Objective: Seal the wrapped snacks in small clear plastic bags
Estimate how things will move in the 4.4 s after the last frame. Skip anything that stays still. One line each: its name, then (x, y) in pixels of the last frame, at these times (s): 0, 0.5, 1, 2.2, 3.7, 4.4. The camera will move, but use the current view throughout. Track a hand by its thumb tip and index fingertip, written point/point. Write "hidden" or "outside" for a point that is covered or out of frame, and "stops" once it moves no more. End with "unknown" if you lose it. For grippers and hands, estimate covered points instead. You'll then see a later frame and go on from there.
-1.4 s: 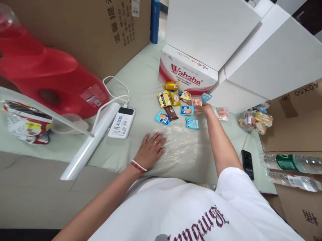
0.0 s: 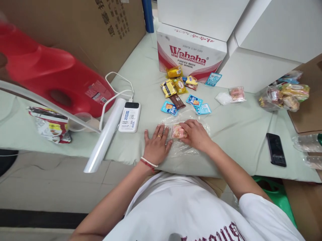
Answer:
pink snack packet: (179, 132) (217, 118) (220, 121) stops
yellow wrapped cake snack: (183, 135) (185, 132) (201, 138) (186, 139) (182, 135) (188, 137)
clear plastic wrapping: (185, 139) (185, 139) (185, 139) (187, 139) (186, 138) (195, 139)
left hand: (171, 140)/(169, 128) (170, 141)/(169, 128) (173, 146)/(171, 131) (159, 155)/(161, 158) (161, 129)/(161, 130) (185, 133)/(188, 133)
right hand: (181, 140)/(179, 125) (212, 118)/(217, 112) (202, 142)/(200, 133) (210, 157)/(204, 158) (183, 147)/(175, 135) (189, 153)/(182, 149)

